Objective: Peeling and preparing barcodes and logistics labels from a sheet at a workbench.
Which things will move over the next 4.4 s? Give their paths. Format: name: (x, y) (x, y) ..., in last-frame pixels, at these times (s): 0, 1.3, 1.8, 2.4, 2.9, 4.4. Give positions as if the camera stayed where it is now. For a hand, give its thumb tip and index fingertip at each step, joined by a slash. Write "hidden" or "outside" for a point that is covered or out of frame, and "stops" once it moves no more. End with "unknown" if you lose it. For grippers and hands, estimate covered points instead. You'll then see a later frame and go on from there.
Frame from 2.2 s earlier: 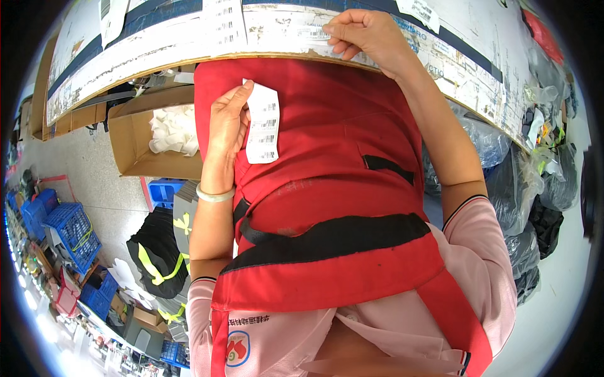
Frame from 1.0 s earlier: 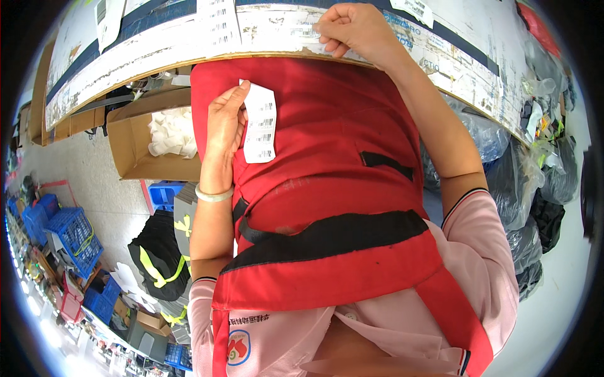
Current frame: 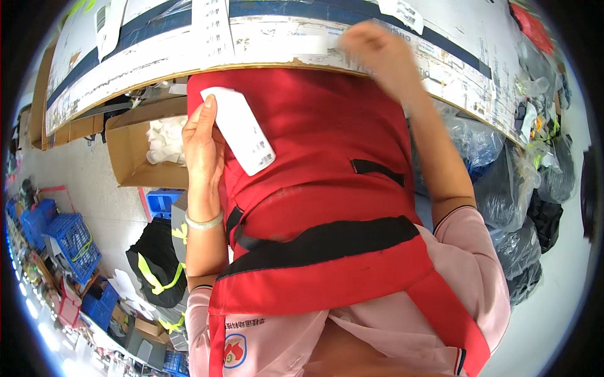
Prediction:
white label backing strip: (242, 130) (260, 138) (262, 138) (262, 139) (262, 138) (256, 121)
white barcode label: hidden (260, 129) (262, 129) (262, 130) (261, 129) (253, 110)
white barcode label: hidden (265, 145) (267, 145) (267, 146) (266, 145) (265, 123)
white barcode label: (260, 161) (270, 162) (271, 162) (271, 162) (270, 162) (270, 139)
left hand: (210, 103)/(222, 97) (238, 93)/(258, 102) (245, 96)/(260, 102) (247, 97)/(261, 101) (246, 97)/(259, 100) (258, 120)/(260, 106)
right hand: (344, 43)/(344, 42) (312, 43)/(312, 47) (310, 34)/(312, 39) (308, 35)/(311, 39) (308, 36)/(312, 43) (272, 110)/(273, 114)

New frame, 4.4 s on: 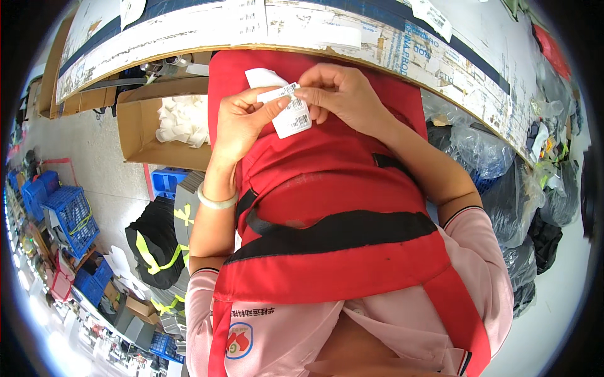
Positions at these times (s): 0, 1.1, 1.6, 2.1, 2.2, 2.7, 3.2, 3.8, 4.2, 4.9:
white label backing strip: (281, 105) (280, 111) (279, 111) (279, 111) (278, 111) (268, 113) (280, 106) (273, 94) (272, 100) (273, 100)
white barcode label: (280, 92) (334, 32) (332, 33) (329, 32) (328, 32) (396, 13) hidden hidden hidden hidden
white barcode label: (291, 107) (286, 118) (285, 117) (286, 117) (285, 117) hidden hidden (283, 101) (323, 45) (331, 32)
white barcode label: (294, 123) (293, 133) (292, 133) (293, 132) (292, 132) (284, 137) (302, 124) (295, 113) (291, 120) (291, 119)
left hand: (285, 103)/(287, 90) (266, 83)/(277, 88) (266, 84)/(277, 87) (267, 84)/(277, 87) (267, 84)/(276, 87) (254, 90)/(265, 88) (277, 107)/(280, 90) (288, 110)/(290, 99) (260, 84)/(279, 95) unknown
right hand: (301, 95)/(300, 99) (346, 26)/(347, 31) (348, 27)/(350, 34) (344, 29)/(348, 35) (343, 29)/(347, 35) (414, 15)/(412, 21) (400, 34)/(404, 38) (303, 92)/(303, 91) (339, 43)/(335, 46) (348, 27)/(350, 34)

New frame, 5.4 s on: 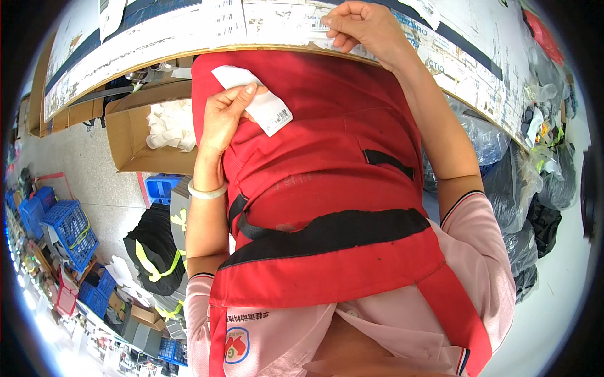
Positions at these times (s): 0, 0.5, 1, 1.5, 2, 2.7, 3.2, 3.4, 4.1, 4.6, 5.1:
white label backing strip: (259, 100) (276, 84) (280, 56) (279, 55) (279, 54) (279, 54) (279, 54) (261, 64) (274, 75) (275, 96) (259, 81)
white barcode label: (312, 26) (312, 27) (313, 26) (312, 26) (311, 26) (311, 27) (311, 28) (312, 29) (308, 72) hidden hidden
white barcode label: (277, 119) (289, 115) hidden hidden hidden hidden hidden hidden hidden (304, 120) (273, 92)
left hand: (252, 87)/(264, 90) (276, 86)/(285, 61) (282, 66)/(295, 39) (284, 64)/(293, 35) (285, 65)/(293, 35) (285, 64)/(293, 34) (282, 66)/(287, 38) (272, 62)/(275, 44) (291, 76)/(294, 77) (280, 101)/(278, 77) (277, 100)/(281, 93)

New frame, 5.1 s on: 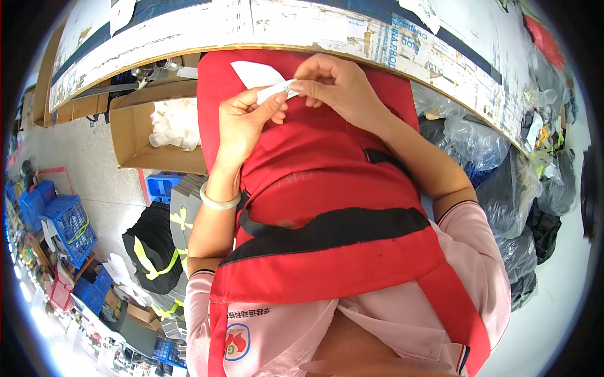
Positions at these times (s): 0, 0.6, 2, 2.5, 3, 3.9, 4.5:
white label backing strip: (264, 80) (272, 84) (268, 97) (269, 97) (271, 96) (278, 91) (172, 122)
white barcode label: (277, 90) (288, 83) (314, 30) (313, 30) (312, 32) (303, 87) hidden
left hand: (281, 98)/(284, 92) (278, 95)/(280, 102) (258, 83)/(274, 94) (259, 83)/(275, 95) (264, 85)/(276, 89) (280, 98)/(284, 96) (169, 118)/(173, 110)
right hand: (297, 86)/(296, 89) (306, 75)/(303, 71) (329, 23)/(331, 30) (328, 23)/(331, 30) (328, 29)/(327, 32) (321, 76)/(316, 73) (364, 26)/(362, 19)

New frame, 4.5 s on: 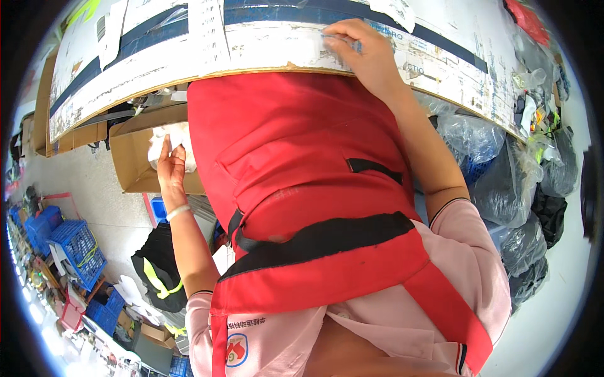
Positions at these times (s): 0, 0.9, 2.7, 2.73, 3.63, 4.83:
left hand: (166, 140)/(171, 132) (260, 62)/(256, 53) (276, 63)/(273, 56) (277, 64)/(273, 56) (269, 63)/(270, 53) (287, 50)/(285, 32)
right hand: (340, 38)/(338, 30) (340, 51)/(336, 45) (304, 56)/(307, 34) (304, 56)/(308, 35) (334, 44)/(332, 33) (309, 50)/(312, 34)

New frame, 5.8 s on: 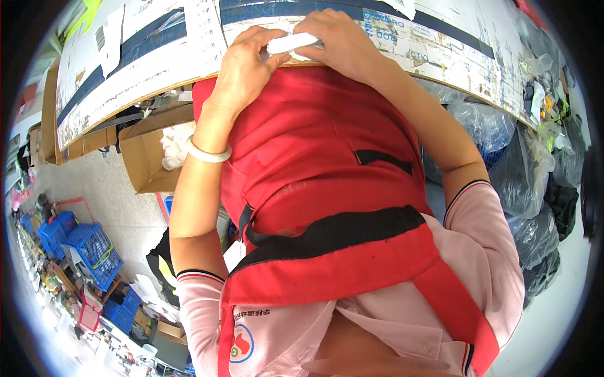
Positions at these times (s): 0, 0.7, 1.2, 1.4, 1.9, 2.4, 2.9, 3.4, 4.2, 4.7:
left hand: (285, 55)/(284, 35) (284, 53)/(279, 36) (296, 53)/(290, 34) (294, 54)/(290, 36) (295, 55)/(290, 36) (295, 54)/(291, 37) (285, 56)/(280, 39) (284, 53)/(276, 34) (282, 51)/(275, 23) (285, 64)/(251, 23)
right hand: (302, 50)/(298, 32) (296, 49)/(295, 34) (301, 48)/(298, 30) (309, 49)/(301, 22) (323, 0)/outside (313, 26)/(308, 3) (308, 48)/(307, 36) (306, 47)/(306, 38) (295, 48)/(294, 31) (297, 50)/(297, 31)

